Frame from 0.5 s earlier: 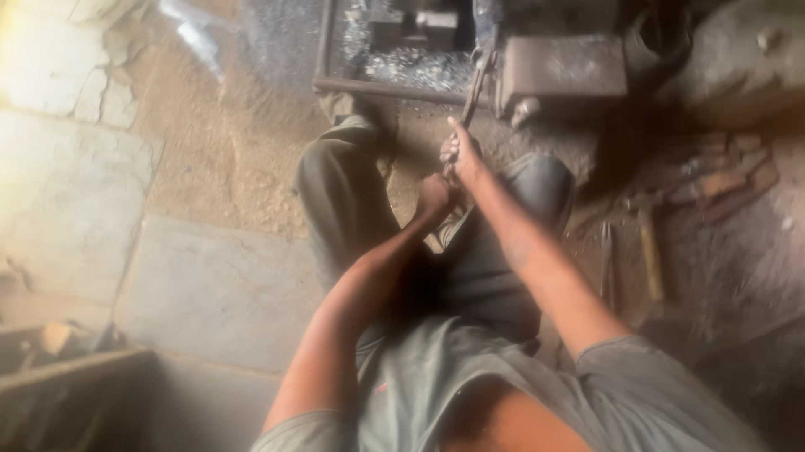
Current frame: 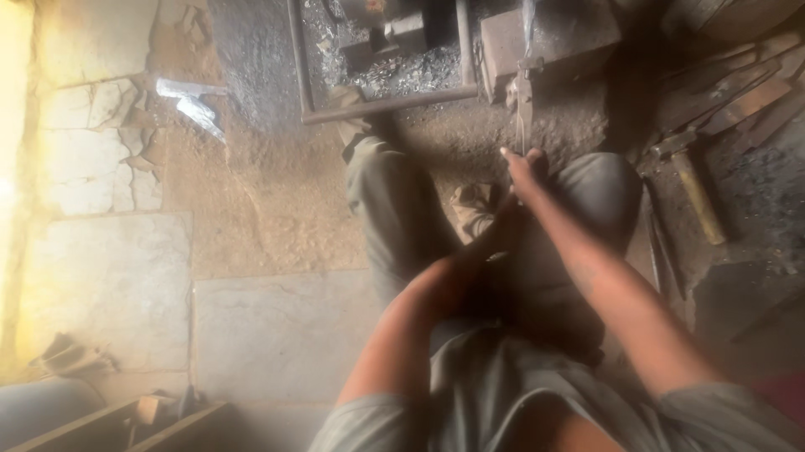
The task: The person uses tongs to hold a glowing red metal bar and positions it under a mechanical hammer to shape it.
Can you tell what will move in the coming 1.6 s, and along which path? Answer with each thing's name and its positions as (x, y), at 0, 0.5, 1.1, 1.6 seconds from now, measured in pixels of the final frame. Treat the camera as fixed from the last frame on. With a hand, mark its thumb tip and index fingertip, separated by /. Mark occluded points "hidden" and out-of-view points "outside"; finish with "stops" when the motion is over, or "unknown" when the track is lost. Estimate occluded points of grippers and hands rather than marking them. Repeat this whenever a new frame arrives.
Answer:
long metal tongs: (523, 121) (511, 120) (519, 133) (505, 117)
flat metal bar: (530, 25) (518, 35) (529, 55) (513, 43)
left hand: (507, 176)/(504, 194) (514, 181)/(511, 200) (512, 184)/(510, 204) (495, 187)/(496, 207)
right hand: (502, 150)/(512, 162) (497, 147)/(497, 163) (504, 167)/(511, 177) (490, 137)/(493, 158)

